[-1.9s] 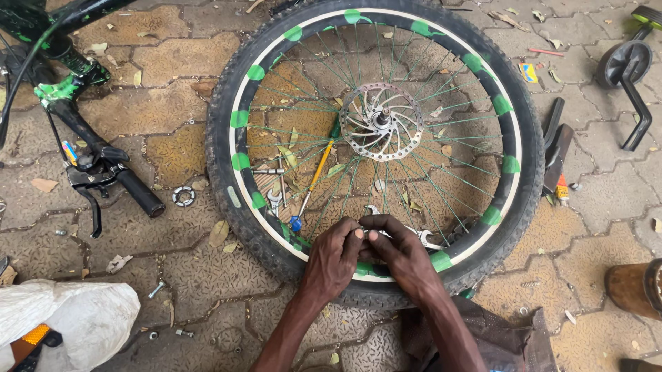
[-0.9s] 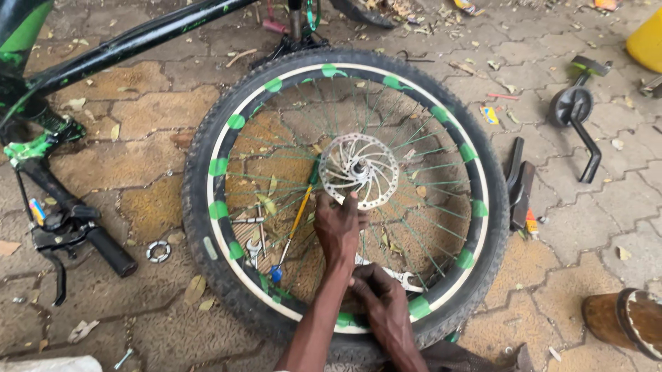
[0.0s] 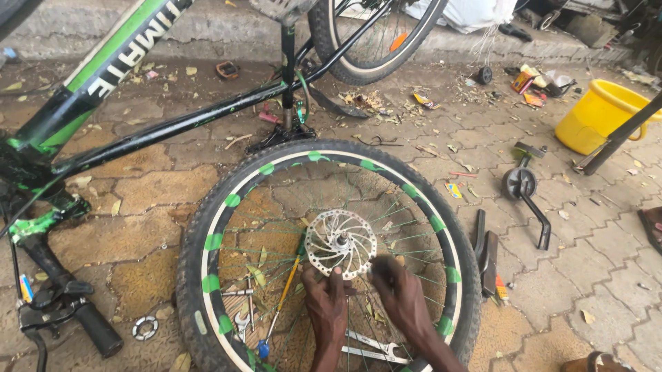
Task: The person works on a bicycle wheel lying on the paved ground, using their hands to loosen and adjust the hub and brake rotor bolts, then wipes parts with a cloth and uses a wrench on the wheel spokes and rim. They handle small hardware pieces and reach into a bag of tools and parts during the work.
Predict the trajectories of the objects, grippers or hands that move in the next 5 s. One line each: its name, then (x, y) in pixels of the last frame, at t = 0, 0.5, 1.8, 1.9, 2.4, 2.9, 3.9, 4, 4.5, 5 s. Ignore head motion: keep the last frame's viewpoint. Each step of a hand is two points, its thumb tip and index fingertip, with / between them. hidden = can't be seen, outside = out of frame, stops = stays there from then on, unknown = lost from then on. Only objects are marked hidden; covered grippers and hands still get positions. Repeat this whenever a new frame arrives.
left hand: (339, 269)/(318, 261) (350, 280)/(320, 266) (358, 278)/(327, 266) (361, 276)/(331, 266) (361, 279)/(332, 269) (359, 277)/(330, 268) (353, 270)/(326, 261) (352, 269)/(323, 259) (343, 260)/(329, 257) (287, 322)/(267, 312)
right hand: (375, 273)/(375, 265) (359, 257)/(355, 251) (356, 252)/(359, 250) (357, 252)/(359, 250) (362, 253)/(365, 254) (357, 251)/(363, 250) (344, 246)/(350, 244) (345, 244)/(350, 242) (357, 253)/(365, 257) outside

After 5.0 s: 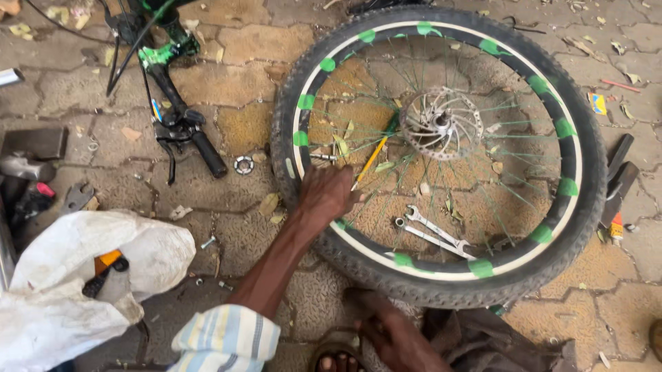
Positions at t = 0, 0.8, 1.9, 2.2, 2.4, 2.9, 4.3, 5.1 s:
left hand: (362, 200)/(344, 186) (370, 192)/(348, 184) (397, 203)/(394, 204) (393, 204)/(388, 211) (395, 201)/(390, 207) (393, 200)/(386, 208) (391, 202)/(386, 208) (424, 136)/(414, 148)
right hand: (361, 324)/(355, 296) (349, 278)/(343, 254) (405, 208)/(401, 210) (403, 216)/(402, 216) (408, 210)/(407, 207) (406, 215)/(408, 200) (396, 222)/(390, 206) (407, 224)/(411, 227)

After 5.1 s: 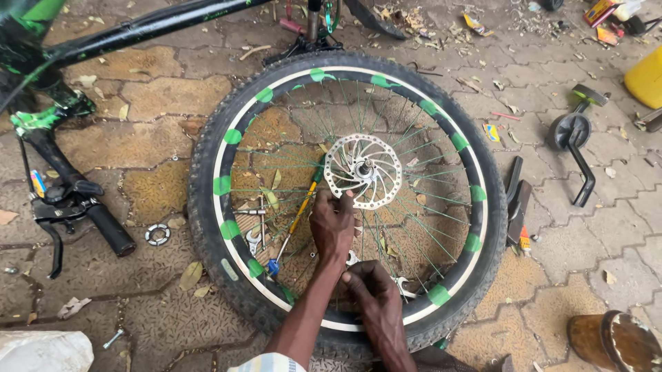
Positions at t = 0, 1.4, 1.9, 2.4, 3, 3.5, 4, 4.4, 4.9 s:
left hand: (351, 190)/(343, 201) (350, 203)/(351, 217) stops
right hand: (347, 279)/(350, 281) (367, 190)/(365, 183) (362, 188)/(369, 183) (366, 189)/(369, 182) (369, 188)/(368, 183) (361, 189)/(372, 195) (364, 186)/(373, 185) (363, 185)/(372, 187) (364, 186)/(367, 184)

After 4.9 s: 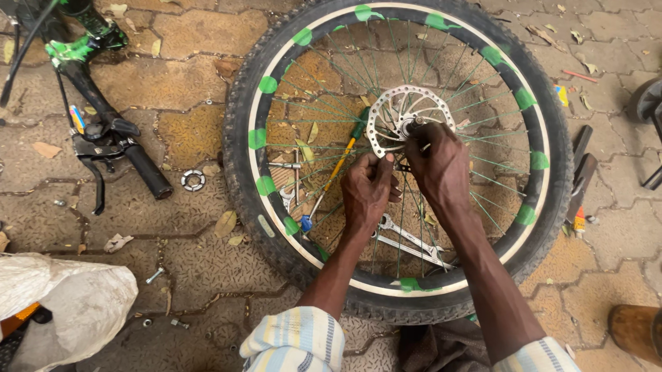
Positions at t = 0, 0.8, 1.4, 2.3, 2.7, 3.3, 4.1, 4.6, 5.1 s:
small silver bolt: hidden hidden hidden hidden hidden (417, 245) (405, 241) (405, 243) hidden
left hand: (390, 154)/(391, 170) (382, 150)/(388, 167) (353, 172)/(332, 145) (367, 194)/(355, 164) (397, 244)/(386, 219) (414, 246)/(409, 243) (398, 234)/(391, 243) (396, 233)/(391, 241) (402, 232)/(393, 240)
right hand: (409, 135)/(412, 133) (422, 176)/(422, 203) (367, 332)/(370, 320) (306, 297)/(303, 286) (387, 327)/(380, 317) (421, 246)/(423, 239) (413, 248)/(415, 239) (408, 253)/(400, 237) (414, 244)/(410, 238)

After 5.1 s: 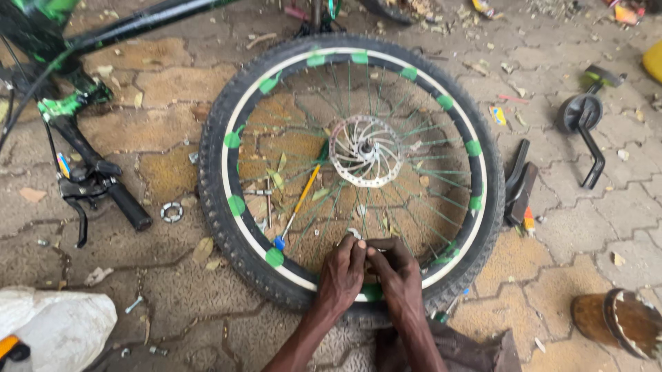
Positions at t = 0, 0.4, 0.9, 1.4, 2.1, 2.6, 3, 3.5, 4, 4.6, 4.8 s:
left hand: (362, 241)/(357, 250) (345, 162)/(339, 179) (344, 170)/(338, 186) (342, 170)/(342, 183) (343, 169)/(340, 184) (339, 168)/(340, 185) (338, 168)/(338, 181) (342, 172)/(339, 181) (345, 170)/(336, 176) (343, 173)/(342, 186) (343, 174)/(343, 184)
right hand: (374, 251)/(371, 246) (374, 251)/(376, 247) (389, 184)/(393, 177) (375, 161)/(374, 154) (367, 159)/(366, 154) (377, 155)/(375, 153) (366, 158)/(370, 155) (365, 155)/(373, 160) (363, 155)/(365, 149) (367, 146)/(368, 145) (359, 152)/(363, 146)

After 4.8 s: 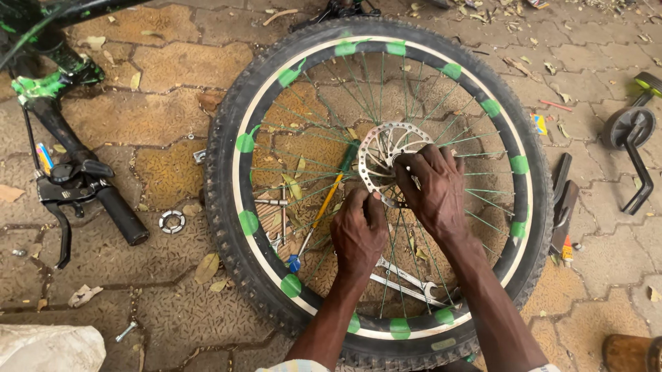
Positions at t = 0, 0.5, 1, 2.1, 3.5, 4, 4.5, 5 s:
left hand: (373, 195)/(372, 205) (373, 195)/(372, 203) (371, 195)/(368, 201) (377, 193)/(368, 194) (383, 204)/(373, 208) (386, 203)/(364, 184) (388, 204)/(355, 170) (386, 201)/(358, 170)
right hand: (394, 171)/(400, 164) (392, 173)/(393, 163) (402, 181)/(394, 170) (392, 170)/(399, 165) (400, 154)/(405, 148) (391, 158)/(397, 152) (401, 163)/(400, 152) (396, 164)/(395, 156)

